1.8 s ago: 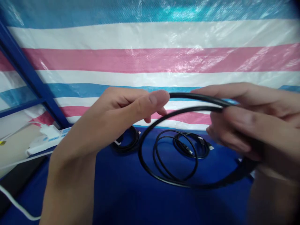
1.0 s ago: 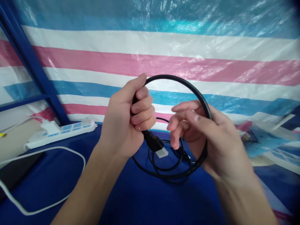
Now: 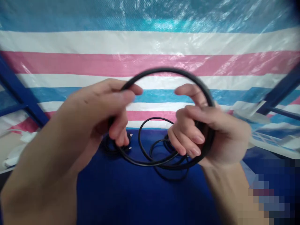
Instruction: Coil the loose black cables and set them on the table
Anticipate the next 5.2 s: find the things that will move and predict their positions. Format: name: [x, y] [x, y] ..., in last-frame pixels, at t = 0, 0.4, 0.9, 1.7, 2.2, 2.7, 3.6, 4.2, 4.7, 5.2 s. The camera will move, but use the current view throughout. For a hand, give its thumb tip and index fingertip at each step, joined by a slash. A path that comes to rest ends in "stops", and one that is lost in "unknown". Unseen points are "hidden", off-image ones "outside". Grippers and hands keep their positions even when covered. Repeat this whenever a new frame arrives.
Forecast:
black HDMI cable: [163, 120] [155, 160] [148, 159] [147, 150] [149, 128] [145, 121] [141, 114] [145, 124] [135, 109] [145, 114]
left hand: [131, 93]/[137, 109] [164, 142]/[157, 137] [162, 130]/[170, 131] [157, 128]/[152, 140] [154, 112]/[137, 131] [136, 88]/[124, 111] [124, 86]/[116, 106] [135, 92]/[123, 109] [107, 94]/[106, 109] [126, 85]/[121, 108]
right hand: [182, 109]/[176, 92] [146, 150]/[136, 113] [154, 143]/[152, 79] [151, 131]/[149, 138] [163, 102]/[163, 123] [166, 96]/[164, 115] [163, 99]/[153, 104] [162, 99]/[156, 110] [173, 110]/[144, 106] [157, 110]/[155, 104]

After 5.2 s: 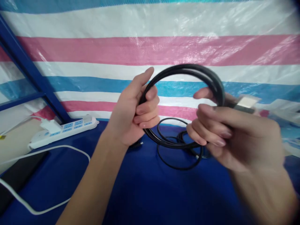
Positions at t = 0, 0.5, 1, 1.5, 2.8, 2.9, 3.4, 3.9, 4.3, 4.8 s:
black HDMI cable: [180, 109] [175, 111] [178, 137] [181, 143] [182, 142] [183, 119] [173, 134] [172, 145] [173, 126] [173, 141]
left hand: [155, 70]/[149, 100] [158, 72]/[142, 98] [201, 114]/[180, 128] [202, 130]/[192, 137] [202, 128]/[188, 128] [184, 102]/[167, 110] [177, 103]/[153, 128] [191, 120]/[162, 139] [171, 82]/[156, 114] [188, 103]/[169, 126]
right hand: [198, 105]/[196, 96] [196, 98]/[192, 101] [181, 128]/[196, 142] [181, 132]/[167, 118] [183, 129]/[181, 136] [193, 116]/[190, 115] [188, 103]/[192, 131] [184, 110]/[201, 132] [187, 102]/[185, 119] [178, 113]/[181, 131]

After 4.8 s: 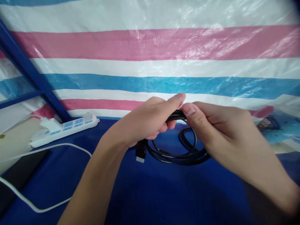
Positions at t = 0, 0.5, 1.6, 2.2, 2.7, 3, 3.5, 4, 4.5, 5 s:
black HDMI cable: [178, 137] [180, 115] [164, 95] [191, 117] [190, 110] [191, 129] [181, 135] [204, 92] [186, 114] [182, 131]
left hand: [196, 97]/[174, 122] [172, 69]/[155, 102] [130, 79]/[138, 92] [191, 93]/[166, 111] [178, 85]/[156, 105] [196, 107]/[194, 116] [198, 117]/[198, 124] [217, 98]/[214, 119] [182, 96]/[173, 111] [182, 108]/[184, 113]
right hand: [184, 107]/[187, 128] [219, 80]/[194, 99] [193, 99]/[187, 85] [198, 110]/[197, 98] [199, 97]/[198, 94] [190, 113]/[207, 126] [189, 117]/[180, 120] unknown

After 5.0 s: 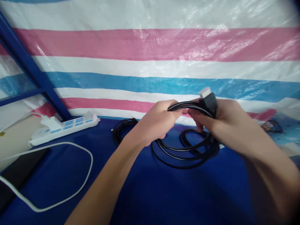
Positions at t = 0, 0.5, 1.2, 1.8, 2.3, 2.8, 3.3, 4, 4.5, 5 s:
black HDMI cable: [186, 133] [188, 124] [182, 107] [180, 100] [187, 124] [192, 121] [195, 141] [184, 132] [193, 125] [194, 120]
left hand: [186, 109]/[188, 114] [188, 103]/[187, 100] [165, 86]/[170, 92] [162, 73]/[141, 94] [194, 101]/[183, 103] [184, 88]/[185, 91] [203, 128]/[202, 115] [198, 113]/[187, 114] [190, 117]/[190, 112] [192, 101]/[195, 99]
right hand: [189, 112]/[198, 122] [194, 102]/[198, 107] [192, 98]/[187, 100] [197, 97]/[199, 101] [187, 114]/[190, 111] [194, 103]/[197, 108] [190, 121]/[179, 121] [188, 114]/[182, 108] [198, 115]/[199, 114] [205, 107]/[203, 103]

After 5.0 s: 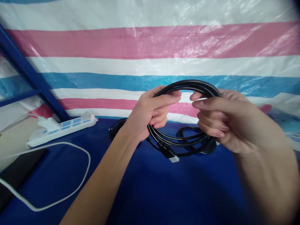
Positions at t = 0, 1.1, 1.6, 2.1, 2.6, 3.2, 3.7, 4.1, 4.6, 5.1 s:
black HDMI cable: [184, 117] [175, 103] [183, 99] [184, 124] [180, 112] [130, 126] [128, 131] [129, 133] [129, 129] [127, 129]
black HDMI cable: [196, 140] [196, 140] [196, 140] [196, 140] [196, 140] [196, 140] [196, 140] [196, 140] [196, 140] [205, 155]
left hand: [182, 98]/[184, 96] [157, 104]/[159, 108] [167, 102]/[167, 110] [178, 112]/[179, 116] [170, 93]/[167, 96] [125, 118]/[124, 116] [123, 126]/[121, 121] [125, 127]/[123, 122] [123, 122]/[122, 118] [128, 122]/[130, 118]
right hand: [194, 103]/[193, 100] [217, 94]/[180, 94] unknown

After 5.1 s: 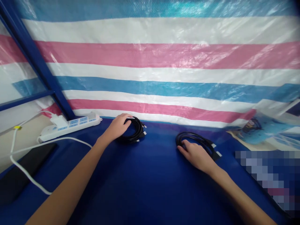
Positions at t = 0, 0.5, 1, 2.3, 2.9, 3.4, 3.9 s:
black HDMI cable: [196, 146] [174, 160] [165, 168] [171, 158] [164, 148] [171, 141] [172, 162]
left hand: [132, 120]/[133, 117] [162, 154]/[160, 147] [150, 152]/[154, 146] [145, 143]/[144, 147] [132, 136]/[146, 149] [147, 146]/[147, 150] [158, 165]/[158, 168]
right hand: [178, 147]/[182, 147] [167, 165]/[162, 166] [172, 148]/[169, 145] [177, 147]/[174, 135] [168, 169]/[159, 154] [172, 159]/[167, 168] [165, 175]/[163, 174]

